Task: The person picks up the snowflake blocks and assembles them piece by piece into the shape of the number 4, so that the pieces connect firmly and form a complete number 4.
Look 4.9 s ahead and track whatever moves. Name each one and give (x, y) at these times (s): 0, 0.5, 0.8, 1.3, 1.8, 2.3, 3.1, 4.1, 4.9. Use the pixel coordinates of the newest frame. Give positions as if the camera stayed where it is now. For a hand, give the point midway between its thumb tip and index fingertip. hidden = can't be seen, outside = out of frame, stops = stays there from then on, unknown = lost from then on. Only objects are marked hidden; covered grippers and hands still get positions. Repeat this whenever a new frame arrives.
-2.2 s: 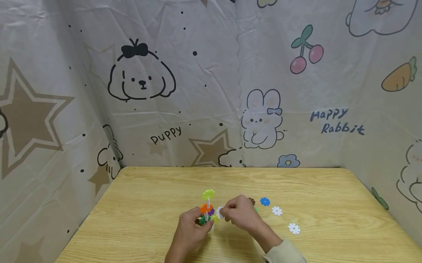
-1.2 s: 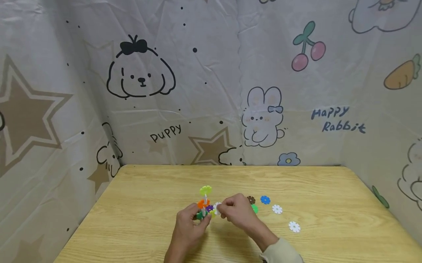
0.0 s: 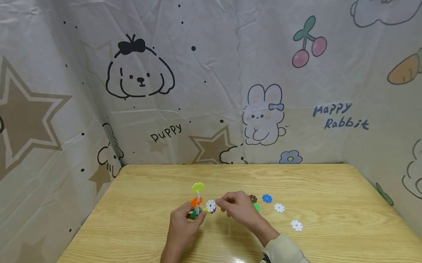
white snowflake block: (211, 206) (205, 203) (204, 204) (203, 204) (204, 205) (206, 206) (210, 209) (216, 212) (215, 213)
purple snowflake block: (213, 210) (213, 210) (213, 210) (209, 209) (210, 206) (213, 210) (221, 211) stops
right hand: (217, 202) (213, 203) (213, 204) (211, 204) (211, 208) (214, 209) (223, 211) (223, 204) (222, 207)

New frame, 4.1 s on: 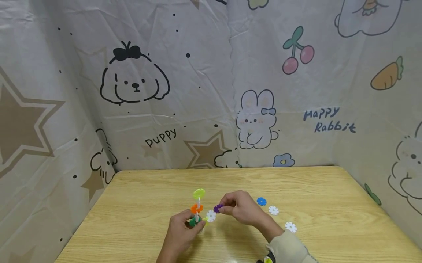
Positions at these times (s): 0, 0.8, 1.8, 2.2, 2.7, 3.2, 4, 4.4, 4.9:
multicolored snowflake block assembly: (196, 210) (199, 210) (195, 218) (193, 221) (193, 221) (189, 220) (184, 219) stops
white snowflake block: (211, 216) (211, 217) (215, 218) (213, 220) (209, 219) (206, 218) stops
purple snowflake block: (218, 208) (217, 210) (218, 212) (214, 213) (210, 213) (207, 211) (202, 208) stops
left hand: (203, 220) (204, 220) (209, 214) (209, 213) (209, 214) (204, 212) (200, 210) stops
right hand: (218, 208) (217, 210) (220, 211) (216, 212) (212, 212) (223, 201) (229, 203) (229, 206) (230, 207)

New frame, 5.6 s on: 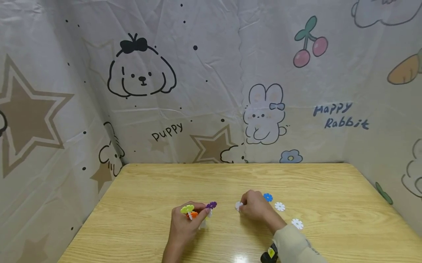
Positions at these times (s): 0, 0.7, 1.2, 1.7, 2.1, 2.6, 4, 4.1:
white snowflake block: (239, 206) (234, 199) (224, 197) (220, 200) stops
right hand: (239, 206) (237, 201) (224, 199) (220, 201) (223, 205) (221, 207) (246, 196) (247, 196)

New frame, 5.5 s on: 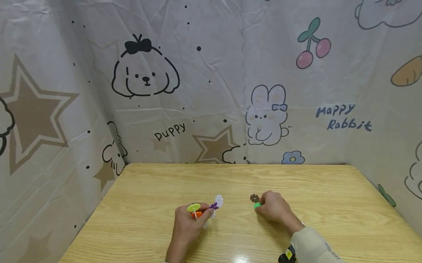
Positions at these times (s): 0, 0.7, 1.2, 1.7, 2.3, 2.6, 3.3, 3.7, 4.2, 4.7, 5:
purple snowflake block: (215, 206) (216, 207) (218, 208) (221, 210) (223, 212) (223, 212) (220, 212) stops
white snowflake block: (219, 200) (221, 202) (223, 203) (226, 205) stops
green snowflake block: (257, 206) (258, 210) (250, 203) (241, 198) (235, 199) (234, 201) (230, 201) stops
left hand: (213, 206) (215, 207) (217, 208) (219, 211) (221, 211) (221, 212) (218, 210) stops
right hand: (257, 207) (258, 210) (250, 203) (241, 198) (236, 200) (234, 201) (231, 200) (230, 200) (230, 201) (232, 198) (246, 194)

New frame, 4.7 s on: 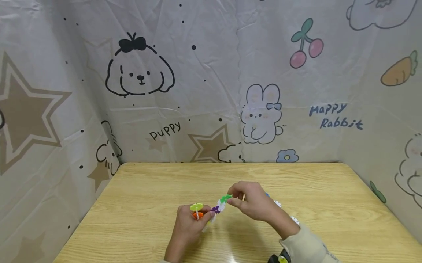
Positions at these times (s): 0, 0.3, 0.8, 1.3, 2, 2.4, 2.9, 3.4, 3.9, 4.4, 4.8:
white snowflake block: (278, 205) (278, 205) (278, 205) (278, 205) (276, 203) (276, 203) (273, 203) (258, 200) (245, 204) (234, 204) (232, 204)
right hand: (227, 197) (241, 192) (259, 193) (270, 197) (273, 203) (275, 202) (271, 203) (259, 203) (246, 206) (234, 206) (232, 206)

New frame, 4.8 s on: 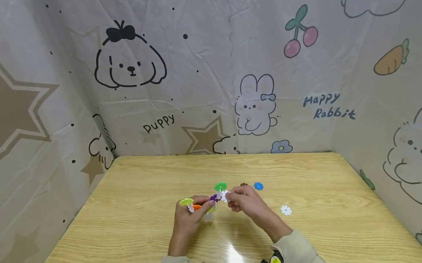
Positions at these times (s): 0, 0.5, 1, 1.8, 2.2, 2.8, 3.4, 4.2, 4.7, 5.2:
right hand: (226, 198) (225, 199) (223, 200) (224, 197) (234, 196) (250, 196) (270, 197) (283, 206) (284, 209) (283, 211)

